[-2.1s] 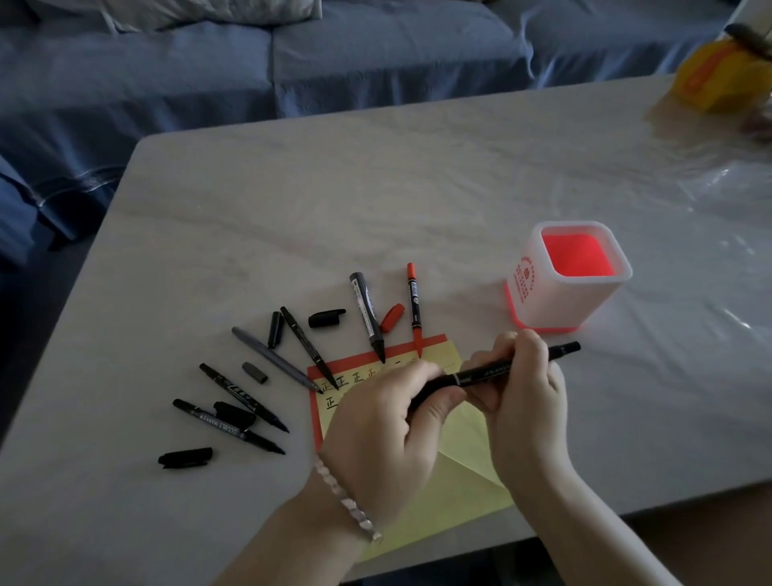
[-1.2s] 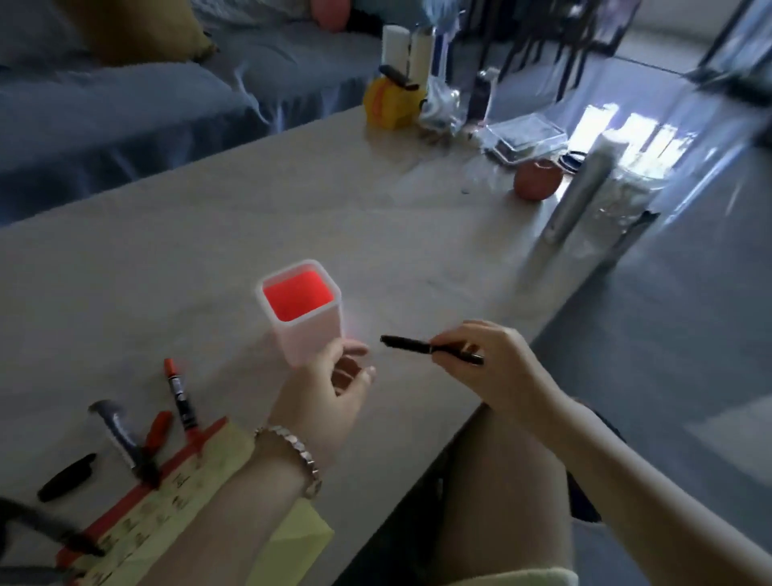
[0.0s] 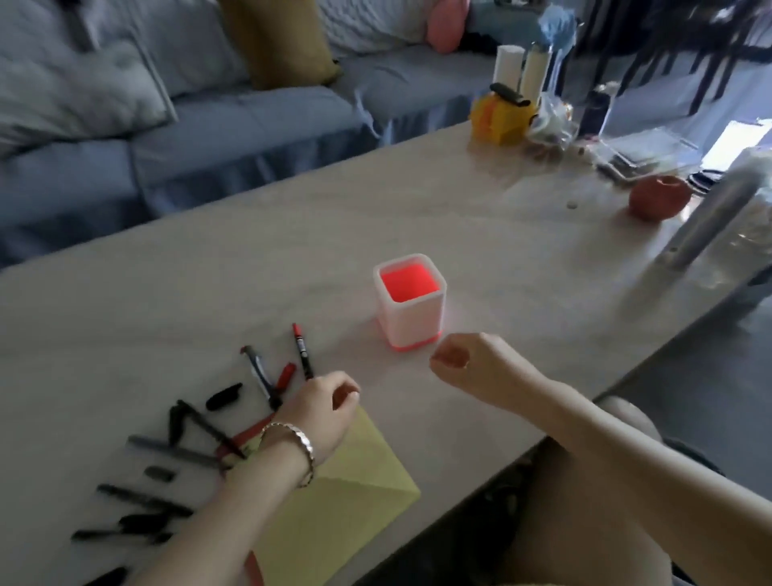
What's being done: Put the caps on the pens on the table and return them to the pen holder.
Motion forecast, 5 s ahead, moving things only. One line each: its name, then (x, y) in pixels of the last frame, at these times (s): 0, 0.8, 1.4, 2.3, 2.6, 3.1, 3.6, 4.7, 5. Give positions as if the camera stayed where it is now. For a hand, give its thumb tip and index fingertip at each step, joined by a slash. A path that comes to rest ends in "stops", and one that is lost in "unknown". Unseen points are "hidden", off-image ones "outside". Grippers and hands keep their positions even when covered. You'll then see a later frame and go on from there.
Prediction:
red marker with black barrel: (303, 355) (303, 355) (291, 362) (277, 418) (272, 430) (315, 413) (417, 284) (386, 298) (386, 298)
red marker cap: (286, 377) (253, 385) (174, 459) (237, 469) (227, 470) (268, 450) hidden hidden hidden
thick black marker with white label: (262, 377) (262, 377) (262, 377) (262, 377) (262, 377) (262, 377) (262, 377) (260, 383) (284, 361)
wide black marker cap: (223, 398) (223, 398) (223, 398) (223, 398) (223, 398) (223, 398) (226, 392) (163, 489) (233, 471)
left hand: (354, 390)/(360, 395) (251, 381)/(250, 376) (189, 450)/(190, 446) (277, 452)/(267, 448) (282, 441)/(277, 429) (316, 421)/(303, 426) (222, 388)/(221, 366) (180, 476)/(169, 472) (251, 464)/(246, 450)
right hand: (432, 365)/(434, 369) (335, 386)/(332, 390) (278, 358)/(276, 346) (287, 417)/(278, 414) (272, 439)/(286, 427) (307, 421)/(314, 414) (419, 283)/(417, 280) (249, 388)/(257, 355) (281, 381)/(295, 299)

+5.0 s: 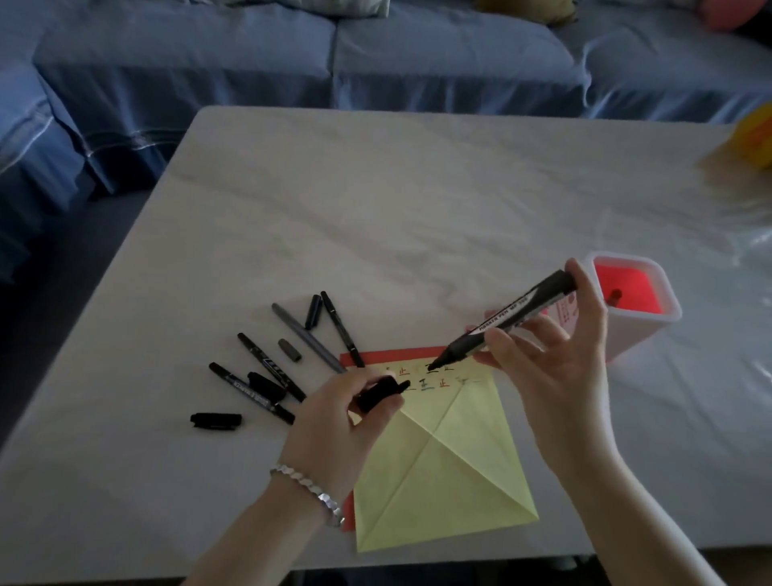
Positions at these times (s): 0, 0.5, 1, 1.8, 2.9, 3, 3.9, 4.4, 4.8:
thick black marker with white label: (507, 318) (451, 365) (462, 374) (712, 299) (642, 298) stops
wide black marker cap: (380, 391) (386, 399) (397, 396) (660, 300) hidden hidden hidden hidden hidden
slim black twin-tip marker: (343, 330) (343, 330) (343, 330) (343, 330) (342, 320) (353, 329) (465, 337) (487, 342) (467, 368)
slim black cap with clip: (314, 312) (314, 312) (314, 312) (314, 312) (314, 312) (314, 312) (363, 355) (370, 386) (392, 390)
left hand: (406, 397)/(406, 381) (438, 397)/(435, 371) (454, 396)/(449, 371) (452, 366)/(461, 360) (276, 376)/(284, 374) (280, 356)/(290, 352) (382, 358)/(377, 342) (393, 387)/(397, 373) (424, 393)/(432, 372)
right hand: (487, 335)/(564, 255) (503, 354)/(506, 313) (524, 377)/(513, 341) (713, 286)/(753, 257) (356, 328)/(354, 320) (356, 336)/(358, 334) (451, 342)/(452, 333) (486, 336)/(488, 333) (481, 369)/(470, 360)

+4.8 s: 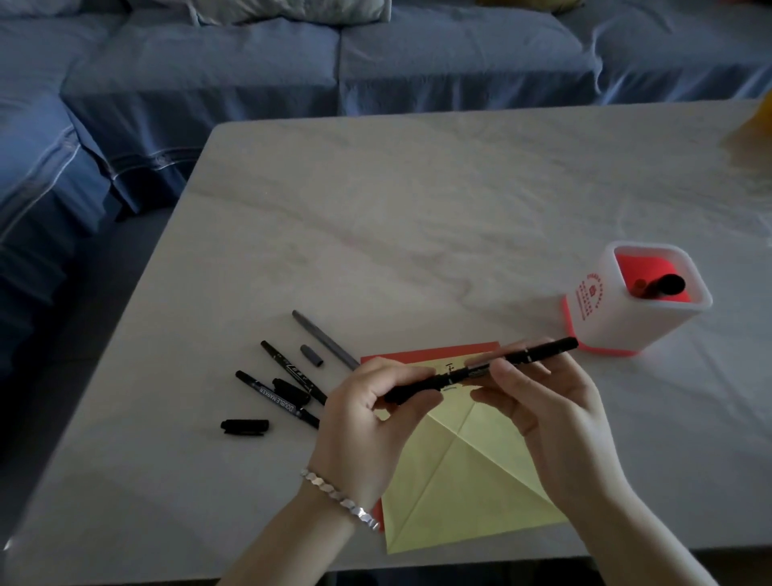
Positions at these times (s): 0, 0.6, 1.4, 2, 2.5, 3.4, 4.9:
slim black twin-tip marker: (486, 366) (504, 392) (760, 296) (689, 291) (652, 289) stops
slim black cap with clip: (413, 390) (432, 403) (665, 262) hidden hidden hidden hidden
gray pen: (329, 343) (329, 343) (329, 343) (329, 343) (329, 343) (426, 359) (532, 377)
small gray pen cap: (311, 355) (311, 355) (311, 355) (311, 355) (311, 355) (326, 352) (440, 394)
left hand: (444, 392)/(451, 372) (489, 406)/(483, 381) (494, 395)/(479, 345) (481, 428)/(452, 385) (303, 388)/(307, 361) (327, 344)/(332, 340) (464, 403)/(462, 395)
right hand: (500, 366)/(489, 358) (529, 412)/(503, 395) outside (651, 287)/(639, 270) (379, 354)/(370, 340) (421, 372)/(416, 365) (521, 395)/(491, 380)

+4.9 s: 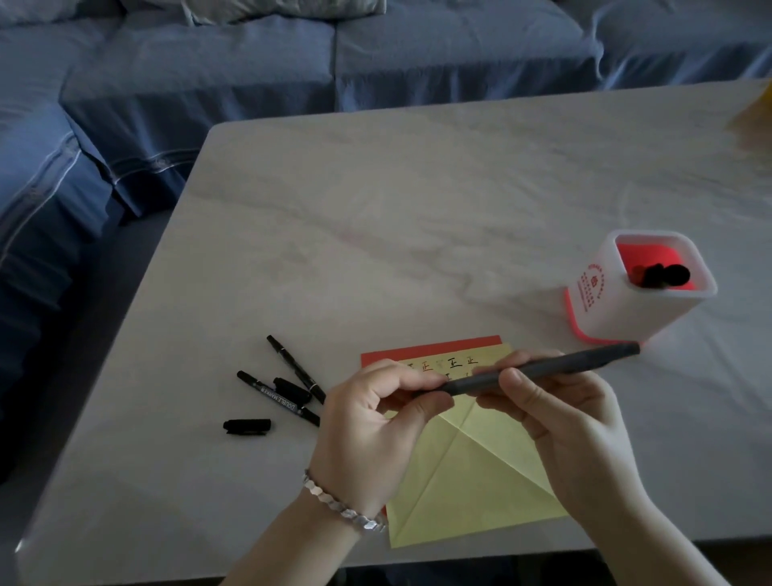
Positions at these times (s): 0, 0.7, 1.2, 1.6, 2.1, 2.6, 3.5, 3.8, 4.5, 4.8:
gray pen: (531, 370) outside (651, 256) (643, 263) stops
small gray pen cap: (437, 389) (701, 245) hidden hidden hidden hidden hidden hidden hidden hidden
black marker with gold lettering: (298, 370) (298, 370) (298, 370) (298, 370) (306, 370) (371, 387) (522, 348) (512, 358) (487, 386) (490, 394)
black marker cap with clip: (292, 390) (292, 390) (292, 390) (292, 390) (292, 390) (305, 386) (392, 386) (395, 391) (408, 405) (417, 407)
left hand: (462, 397)/(459, 390) (479, 349)/(496, 349) (438, 367)/(454, 368) (321, 391)/(332, 385) (259, 391)/(265, 370) (311, 380)/(317, 367) (408, 389)/(414, 371) (411, 395)/(419, 376) (441, 409)/(445, 389) (437, 408)/(448, 404)
right hand: (517, 389)/(489, 374) outside (666, 262)/(660, 247) (406, 382)/(397, 375) (326, 375)/(322, 358) (369, 390)/(364, 385) (531, 355)/(525, 344) (524, 366)/(512, 355) (511, 411)/(494, 379) (504, 418)/(492, 391)

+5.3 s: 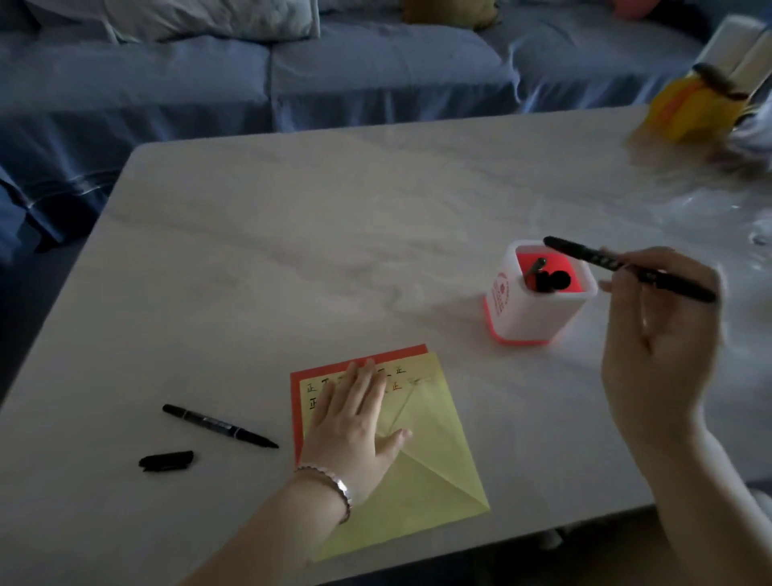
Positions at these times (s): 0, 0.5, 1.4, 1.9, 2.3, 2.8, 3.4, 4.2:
black marker with gold lettering: (630, 268) (529, 260) stops
black marker with white lettering: (221, 426) (221, 426) (221, 426) (247, 404) (379, 348) (364, 387) (395, 388) (572, 256)
black marker cap with clip: (166, 460) (166, 460) (170, 465) (161, 460) (267, 422) (299, 414) (345, 395) hidden
left hand: (415, 420)/(383, 354) (402, 411)/(374, 388) (178, 474)/(185, 453) (199, 443)/(187, 443) (306, 415)/(300, 402) (339, 410)/(338, 399) (351, 392)/(359, 371) (410, 398)/(384, 376)
right hand: (623, 268)/(622, 252) (553, 285)/(532, 257) (235, 415)/(224, 402) (239, 414)/(227, 402) (358, 360)/(363, 343) (370, 372)/(348, 377) (390, 385)/(382, 386) (572, 252)/(591, 229)

